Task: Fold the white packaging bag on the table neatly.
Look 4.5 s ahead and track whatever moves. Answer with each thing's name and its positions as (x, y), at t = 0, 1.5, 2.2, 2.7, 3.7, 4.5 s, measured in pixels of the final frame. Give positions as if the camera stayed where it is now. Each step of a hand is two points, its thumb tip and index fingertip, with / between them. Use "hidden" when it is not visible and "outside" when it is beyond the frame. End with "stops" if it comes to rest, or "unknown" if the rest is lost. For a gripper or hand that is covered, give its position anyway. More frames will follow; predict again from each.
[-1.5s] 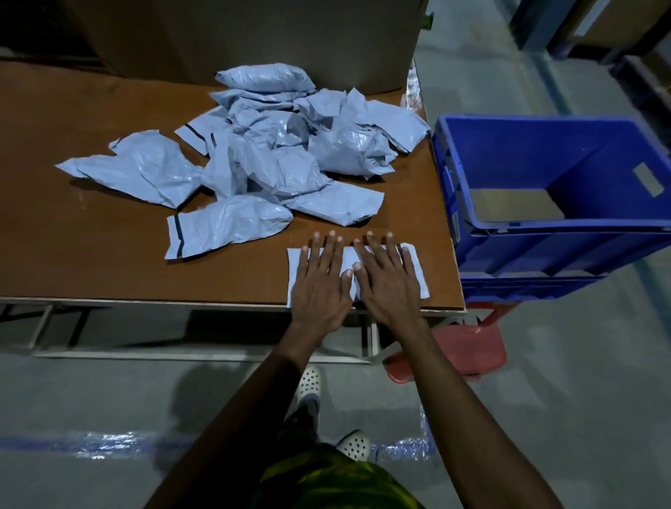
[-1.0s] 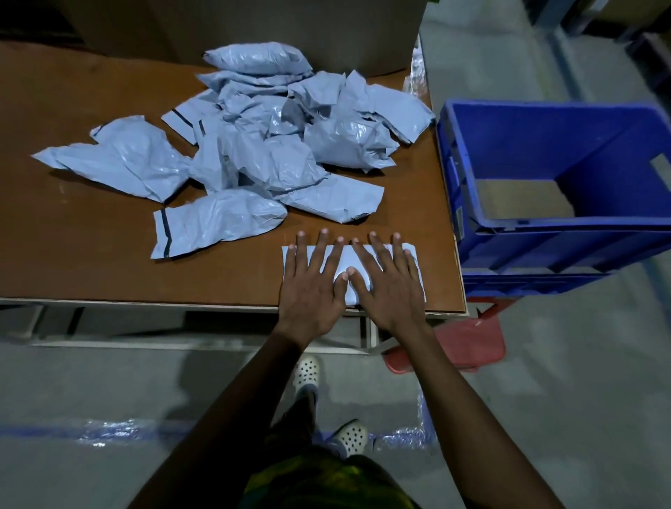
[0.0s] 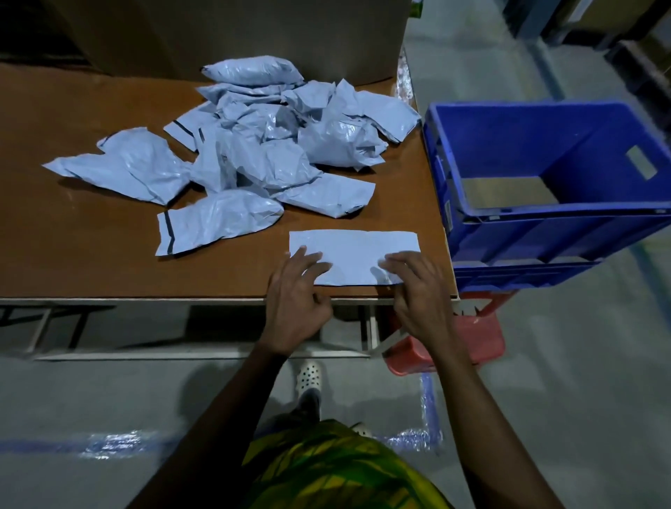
white packaging bag: (354, 256) (348, 260) (343, 265) (347, 263) (340, 263) (342, 265)
left hand: (316, 292)/(325, 264) (307, 259)/(297, 233) (322, 266)/(312, 236) (292, 260)/(288, 235) (313, 271)/(316, 251) (298, 282)/(305, 277)
right hand: (406, 286)/(385, 261) (326, 261)/(327, 237) (346, 271)/(333, 241) (312, 273)/(300, 247) (347, 264)/(353, 246) (357, 286)/(358, 277)

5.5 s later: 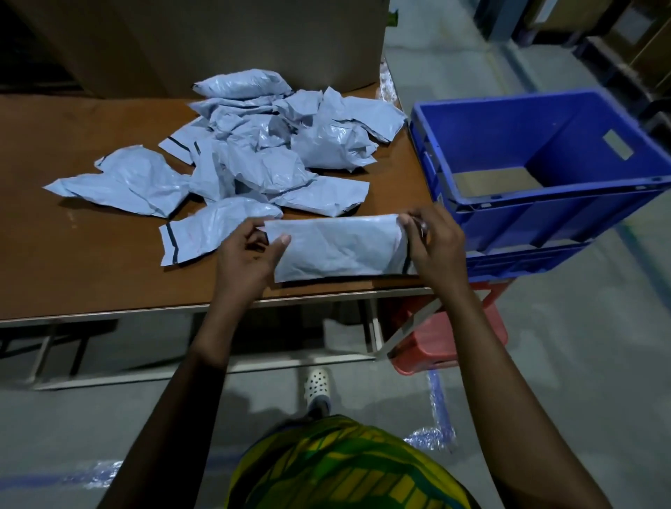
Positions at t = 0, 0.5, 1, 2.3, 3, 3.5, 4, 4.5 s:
white packaging bag: (341, 247) (344, 254) (346, 253) (344, 255) (342, 256) (352, 256) (342, 259) (350, 256)
left hand: (286, 238)/(277, 230) (325, 258)/(324, 242) (322, 270)/(323, 256) (320, 261)/(314, 235) (321, 261)/(313, 233) (308, 255)/(299, 231) stops
right hand: (407, 218)/(406, 219) (365, 249)/(368, 241) (365, 263)/(367, 257) (342, 259)/(340, 236) (351, 256)/(357, 225) (323, 254)/(327, 234) (365, 248)/(369, 222) (323, 252)/(329, 232)

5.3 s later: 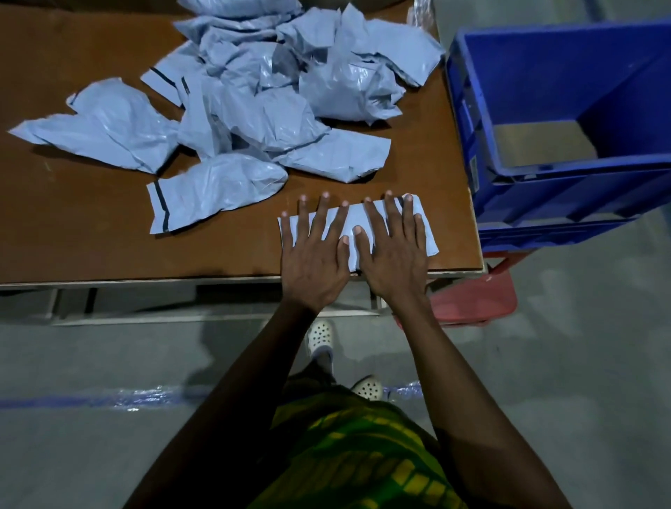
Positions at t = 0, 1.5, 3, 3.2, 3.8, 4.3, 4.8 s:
white packaging bag: (355, 230) (359, 223) (351, 230) (356, 231) (354, 240) (352, 238) (349, 243)
left hand: (341, 236)/(340, 203) (336, 191)/(338, 175) (326, 227)/(305, 194) (340, 233)/(335, 211) (314, 269)/(327, 250) (305, 259)/(315, 243) (333, 282)/(325, 238)
right hand: (365, 228)/(377, 198) (392, 178)/(390, 179) (373, 227)/(390, 199) (380, 235)/(389, 216) (376, 260)/(380, 248) (349, 258)/(353, 245) (381, 274)/(379, 250)

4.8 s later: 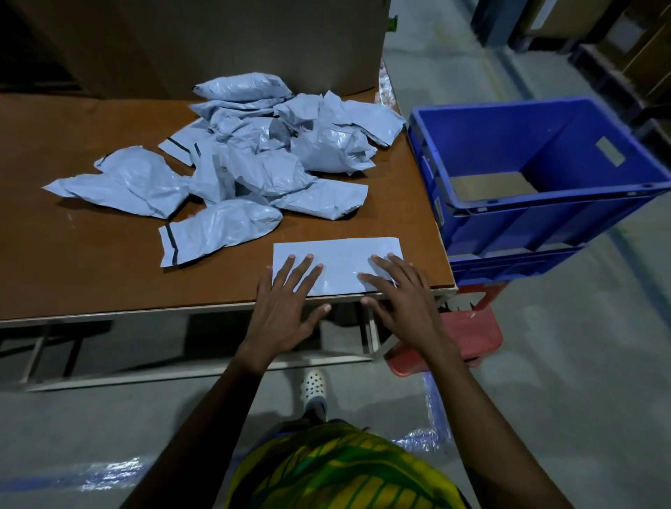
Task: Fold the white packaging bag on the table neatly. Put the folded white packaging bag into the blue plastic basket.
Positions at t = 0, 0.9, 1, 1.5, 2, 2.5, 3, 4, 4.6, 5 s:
white packaging bag: (339, 265) (434, 125) (459, 109) (500, 132) (463, 171) (439, 190) (438, 190) hidden hidden hidden
white packaging bag: (323, 197) (323, 197) (323, 197) (323, 197) (323, 197) (323, 197) (323, 197) (322, 198) (362, 208) (369, 238)
left hand: (326, 302)/(318, 265) (387, 93)/(392, 89) (411, 78)/(423, 73) (465, 102)/(473, 105) (438, 152)/(445, 159) (423, 167)/(429, 163) (432, 160)/(438, 169) (292, 215)/(302, 193) (320, 217)/(328, 208) (355, 246)/(354, 236)
right hand: (368, 293)/(365, 273) (493, 135)/(490, 130) (511, 131)/(509, 125) (522, 162)/(524, 160) (480, 183)/(484, 184) (452, 204)/(454, 199) (458, 185)/(456, 180) (344, 223)/(336, 207) (409, 223)/(405, 211) (394, 242)/(390, 235)

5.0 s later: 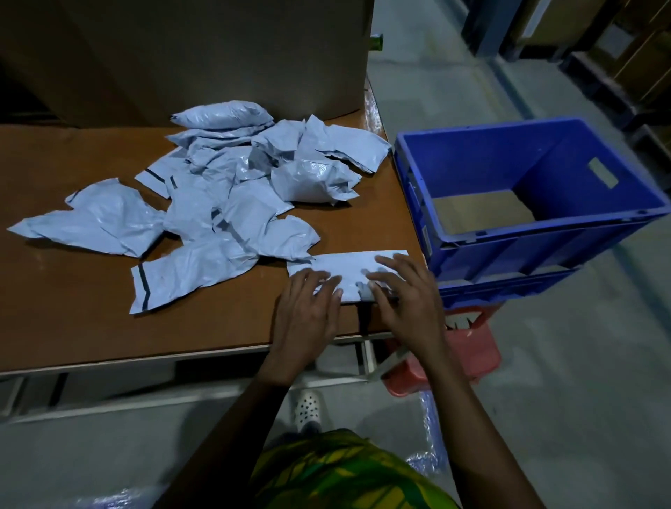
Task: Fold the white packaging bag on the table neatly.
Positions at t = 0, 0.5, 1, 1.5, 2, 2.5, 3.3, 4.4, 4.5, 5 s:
left hand: (334, 288)/(334, 276) (345, 293)/(331, 258) (343, 283)/(326, 248) (340, 296)/(324, 260) (314, 282)/(308, 256) (314, 281)/(306, 253) (339, 280)/(335, 252) (322, 296)/(313, 282) (326, 276)/(322, 258) (334, 275)/(328, 250)
right hand: (376, 283)/(372, 274) (358, 286)/(365, 257) (354, 276)/(363, 250) (356, 286)/(364, 258) (328, 279)/(330, 257) (343, 267)/(347, 239) (352, 275)/(358, 248) (367, 288)/(370, 276) (356, 267)/(357, 253) (346, 271)/(345, 247)

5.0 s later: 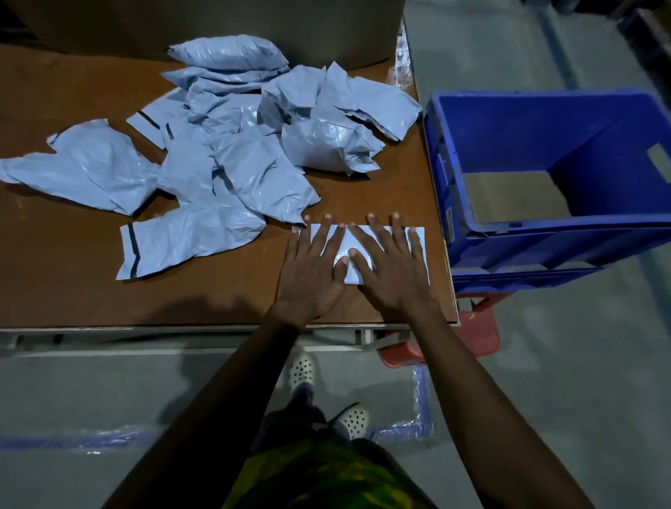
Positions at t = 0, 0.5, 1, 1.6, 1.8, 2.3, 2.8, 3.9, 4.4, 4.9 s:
left hand: (344, 257)/(339, 227) (342, 256)/(335, 230) (329, 280)/(332, 264) (314, 284)/(324, 272) (321, 261)/(329, 249) (346, 258)/(343, 228) (328, 275)/(329, 264) (322, 275)/(330, 247) (362, 271)/(366, 241) (358, 275)/(354, 237)
right hand: (358, 253)/(359, 225) (355, 252)/(355, 225) (371, 275)/(372, 267) (351, 281)/(350, 276) (355, 258)/(354, 252) (359, 257)/(365, 229) (365, 272)/(374, 259) (349, 264)/(349, 249) (382, 261)/(394, 236) (381, 271)/(402, 238)

